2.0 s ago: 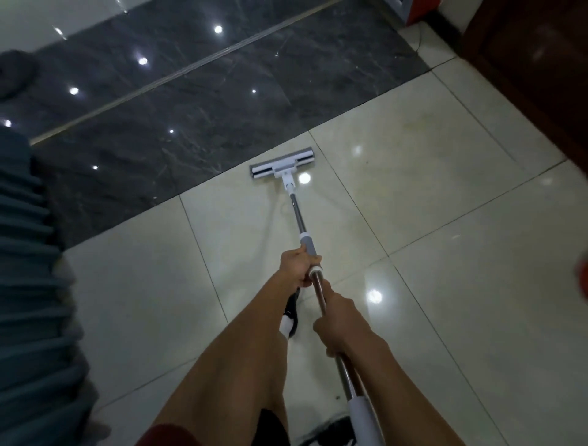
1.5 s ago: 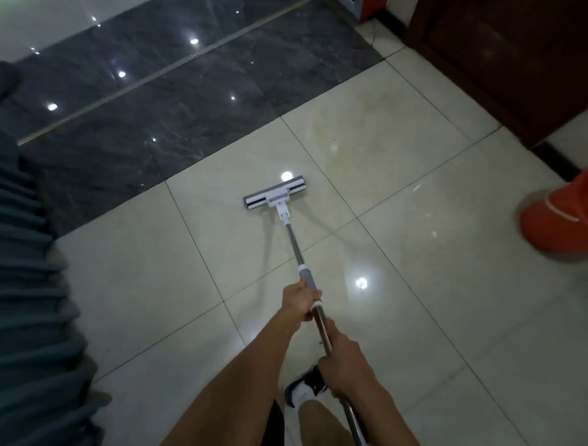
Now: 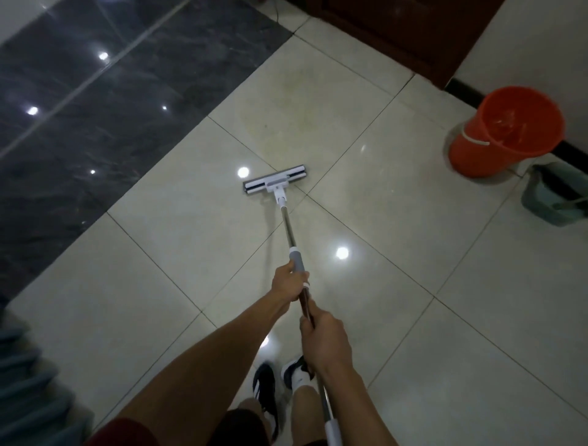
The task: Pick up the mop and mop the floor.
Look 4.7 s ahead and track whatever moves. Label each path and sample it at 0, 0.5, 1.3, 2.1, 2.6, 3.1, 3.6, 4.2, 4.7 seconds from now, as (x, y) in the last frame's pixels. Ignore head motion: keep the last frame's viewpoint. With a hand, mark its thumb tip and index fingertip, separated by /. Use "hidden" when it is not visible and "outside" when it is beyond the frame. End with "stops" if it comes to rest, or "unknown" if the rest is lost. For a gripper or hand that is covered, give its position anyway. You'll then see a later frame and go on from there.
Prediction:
white and steel sponge mop: (296, 257) (277, 166) (227, 40) (252, 100) (301, 209) (312, 201) (304, 104) (313, 16) outside
left hand: (308, 273)/(302, 269) (288, 184)/(286, 188) (240, 56)/(239, 60) (265, 121)/(264, 117) (311, 232)/(307, 220) (321, 226)/(319, 215) (313, 127)/(311, 124) (322, 37)/(317, 34) outside
right hand: (305, 314)/(306, 292) (283, 199)/(284, 193) (228, 52)/(231, 55) (251, 137)/(257, 117) (295, 272)/(302, 237) (308, 246)/(316, 229) (301, 128)/(304, 128) (315, 29)/(317, 33) outside

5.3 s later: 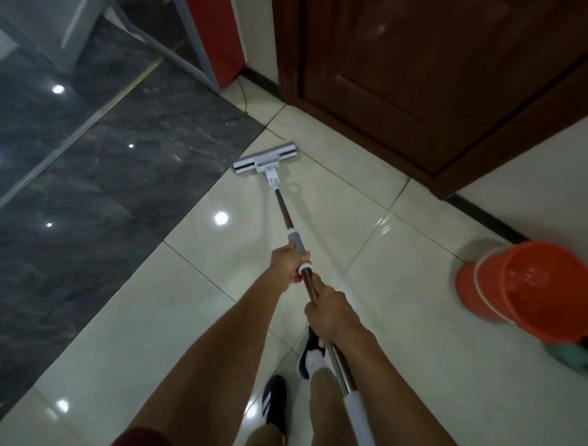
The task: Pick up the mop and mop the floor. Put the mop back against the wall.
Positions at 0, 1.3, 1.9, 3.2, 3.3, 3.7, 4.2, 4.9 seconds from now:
white and steel sponge mop: (295, 238) outside outside (409, 242) (426, 260) (551, 351) outside outside
left hand: (312, 256)/(306, 249) outside outside (417, 259)/(405, 255) (433, 275)/(417, 271) (534, 358)/(518, 338) outside outside
right hand: (313, 302)/(310, 274) outside outside (437, 300)/(435, 286) (462, 325)/(456, 309) outside outside outside

